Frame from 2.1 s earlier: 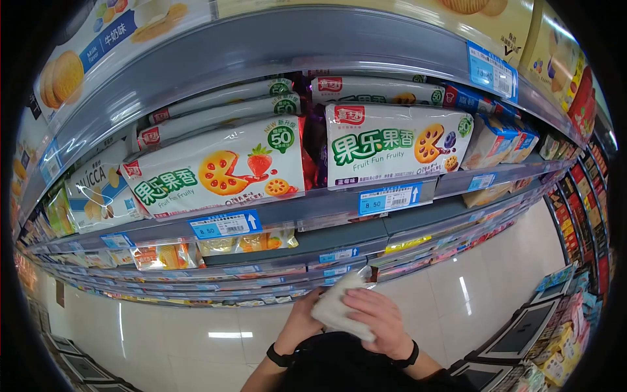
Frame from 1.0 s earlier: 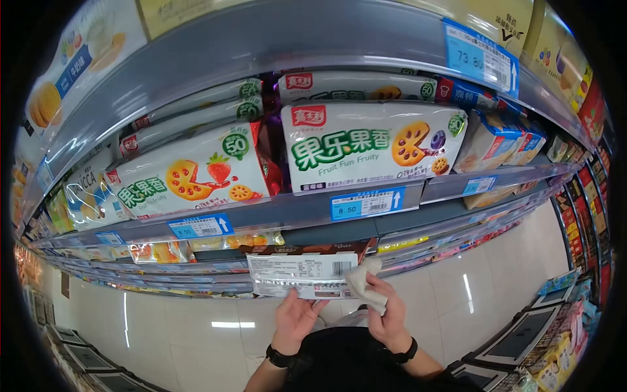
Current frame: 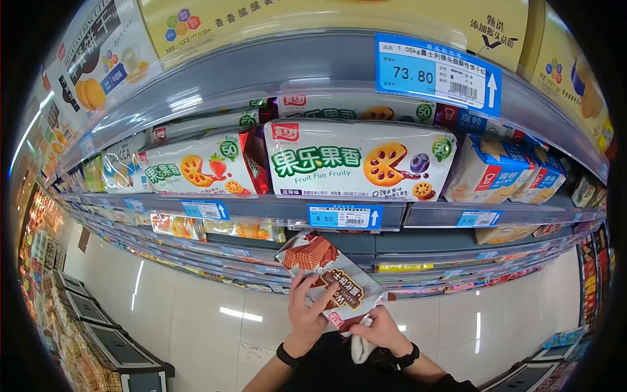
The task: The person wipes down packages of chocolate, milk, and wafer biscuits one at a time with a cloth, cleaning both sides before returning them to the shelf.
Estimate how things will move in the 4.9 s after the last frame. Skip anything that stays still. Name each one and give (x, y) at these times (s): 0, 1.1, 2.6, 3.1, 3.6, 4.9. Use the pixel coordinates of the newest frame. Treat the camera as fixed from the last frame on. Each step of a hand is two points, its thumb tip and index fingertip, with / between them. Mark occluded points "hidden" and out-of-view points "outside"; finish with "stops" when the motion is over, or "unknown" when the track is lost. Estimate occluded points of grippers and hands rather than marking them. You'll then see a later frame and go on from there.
off-white cleaning cloth: (362, 343) (385, 287) (323, 309) (284, 316) (246, 253) (254, 271)
brown chocolate wafer pack: (331, 280) (340, 251) (329, 237) stops
gold milk wafer pack: (243, 230) (243, 230) (243, 230) (243, 230) (243, 230) (255, 241)
left hand: (330, 301)/(336, 286) (291, 261)/(286, 242) (317, 310)/(317, 300) (278, 315)/(276, 312) (199, 252)/(195, 231) (211, 238)/(210, 222)
right hand: (349, 331)/(346, 316) (390, 259)/(390, 247) (333, 311)/(335, 295) (291, 315)/(289, 304) (249, 259)/(253, 244) (262, 276)/(265, 266)

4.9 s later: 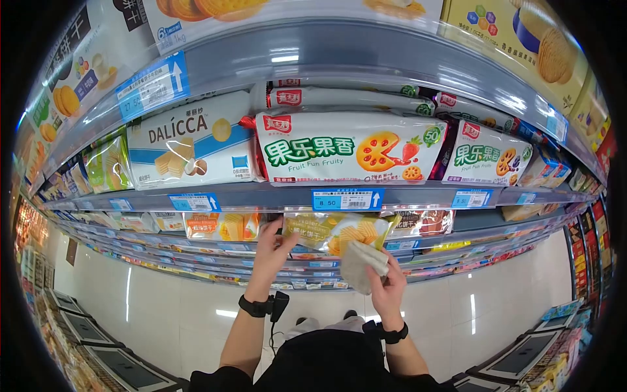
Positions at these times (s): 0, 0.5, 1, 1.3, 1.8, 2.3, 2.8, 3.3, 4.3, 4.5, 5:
off-white cleaning cloth: (361, 265) (369, 285) (345, 297) (341, 285) (323, 273) (321, 269) (312, 274) (328, 268) (330, 291) (350, 294) (354, 283)
gold milk wafer pack: (336, 234) (323, 259) (274, 294) (282, 288) (287, 291) (294, 293) (295, 293) (292, 295) (298, 289) (307, 282) (309, 284)
left hand: (295, 237)/(286, 219) (259, 259)/(266, 249) (265, 296)/(286, 280) (282, 303)/(288, 283) (271, 296)/(283, 277) (288, 315)/(288, 296) (285, 319)/(285, 299) (288, 317)/(287, 298) (295, 311)/(295, 293) (298, 295)/(305, 279) (310, 304)/(309, 278)
right hand: (371, 268)/(373, 257) (378, 281)/(376, 272) (356, 290)/(353, 278) (348, 297)/(348, 282) (331, 297)/(317, 274) (333, 293)/(311, 271) (322, 297)/(300, 278) (334, 291)/(317, 268) (337, 310)/(326, 294) (346, 303)/(341, 290) (357, 292)/(356, 273)

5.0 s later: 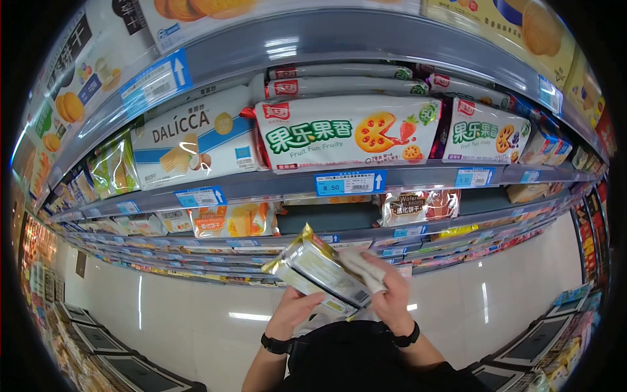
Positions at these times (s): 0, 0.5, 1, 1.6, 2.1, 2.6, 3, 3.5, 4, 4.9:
off-white cleaning cloth: (362, 269) (350, 273) (347, 263) (342, 259) (309, 295) (297, 295) (335, 272) (311, 290) (338, 271) (394, 253)
gold milk wafer pack: (318, 275) (303, 278) (298, 270) (305, 280) (312, 277) (318, 274) (323, 287) (334, 292) (311, 281) (314, 278)
left hand: (320, 295)/(319, 268) (311, 305)/(306, 272) (305, 294)/(299, 268) (317, 305)/(310, 272) (318, 305)/(310, 277) (310, 303)/(308, 281) (302, 312)/(304, 288) (312, 292)/(314, 272) (300, 288)/(302, 269) (315, 289)/(307, 273)
right hand: (367, 278)/(365, 259) (359, 286)/(349, 267) (359, 281)/(345, 261) (353, 285)/(330, 264) (335, 307)/(306, 297) (322, 312)/(300, 296) (349, 289)/(334, 269) (333, 303)/(311, 286) (353, 290)/(339, 271) (386, 269)/(382, 255)

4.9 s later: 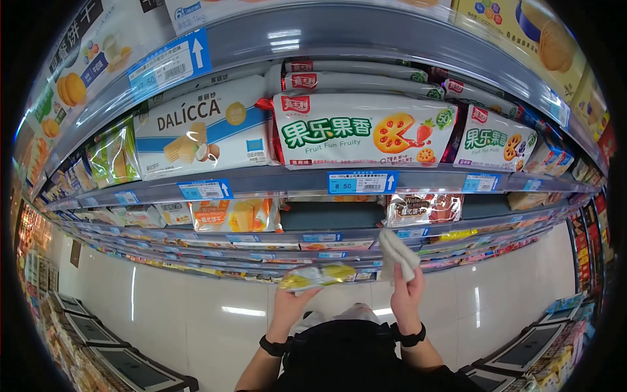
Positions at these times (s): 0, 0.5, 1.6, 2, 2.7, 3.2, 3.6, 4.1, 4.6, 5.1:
off-white cleaning cloth: (399, 254) (321, 283) (340, 291) (360, 286) (382, 282) (378, 266) (370, 233) (354, 234) (345, 237) (352, 240)
gold milk wafer pack: (316, 276) (334, 277) (301, 274) (305, 274) (314, 252) (335, 235) (333, 216) (329, 213) stops
left hand: (317, 288)/(310, 271) (320, 293)/(313, 278) (272, 268)/(291, 259) (270, 269)/(286, 257) (281, 254)/(292, 240) (271, 251)/(272, 233) (290, 238)/(283, 219) (300, 235)/(286, 211) (300, 244)/(294, 219) (302, 243)/(298, 224)
right hand: (390, 270)/(387, 256) (343, 302)/(325, 284) (347, 312)/(345, 298) (359, 305)/(360, 286) (391, 277)/(383, 266) (384, 266)/(381, 252) (378, 239)/(378, 223) (360, 238)/(357, 226) (355, 244)/(354, 231) (359, 248)/(356, 235)

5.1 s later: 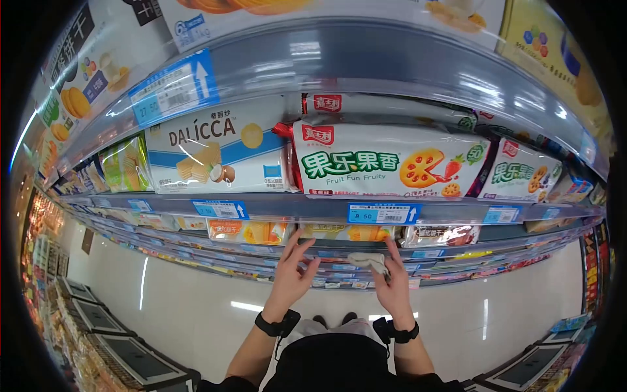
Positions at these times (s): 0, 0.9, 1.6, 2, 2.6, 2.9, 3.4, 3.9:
off-white cleaning cloth: (367, 262) (264, 246) (283, 278) (290, 314) (233, 300) (217, 302) (211, 289) (210, 290)
orange wafer pack: (249, 231) (238, 231) (240, 246) (242, 275) (242, 293) (225, 287) (222, 286) (232, 276)
left hand: (317, 262)/(314, 242) (210, 237)/(199, 221) (204, 269)/(197, 239) (249, 316)/(248, 293) (244, 320)/(242, 294) (225, 311)/(224, 286) (219, 307)/(219, 281) (229, 310)/(225, 282)
right hand: (374, 270)/(372, 257) (269, 252)/(270, 239) (289, 281)/(286, 263) (297, 314)/(293, 295) (245, 318)/(232, 297) (229, 318)/(211, 296) (222, 313)/(201, 289) (229, 315)/(199, 296)

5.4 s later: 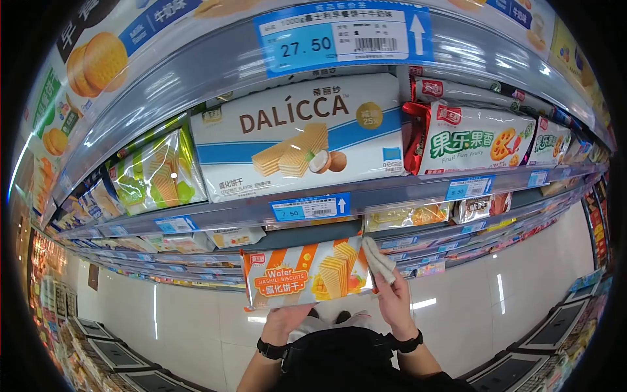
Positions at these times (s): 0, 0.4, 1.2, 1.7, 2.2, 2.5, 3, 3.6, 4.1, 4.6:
off-white cleaning cloth: (378, 262) (382, 270) (340, 274) (343, 270) (304, 307) (325, 291) (322, 297) (365, 299) (290, 318) (268, 309)
orange wafer pack: (307, 273) (312, 270) (299, 291) (299, 290) (307, 294) (302, 293) (303, 283) (314, 289) (317, 288) (307, 289)
left hand: (299, 304)/(302, 273) (307, 298)/(313, 280) (284, 288)/(282, 283) (284, 288)/(281, 283) (274, 287)/(284, 279) (271, 280)/(287, 266) (297, 301)/(303, 278) (308, 318)/(309, 283) (314, 307)/(312, 285) (312, 317)/(311, 299)
right hand: (375, 279)/(373, 260) (380, 284)/(381, 263) (348, 305)/(328, 285) (351, 299)/(335, 274) (327, 322)/(302, 310) (335, 313)/(318, 291) (331, 317)/(317, 301) (371, 322)/(364, 295) (310, 341)/(281, 321) (290, 333)/(260, 313)

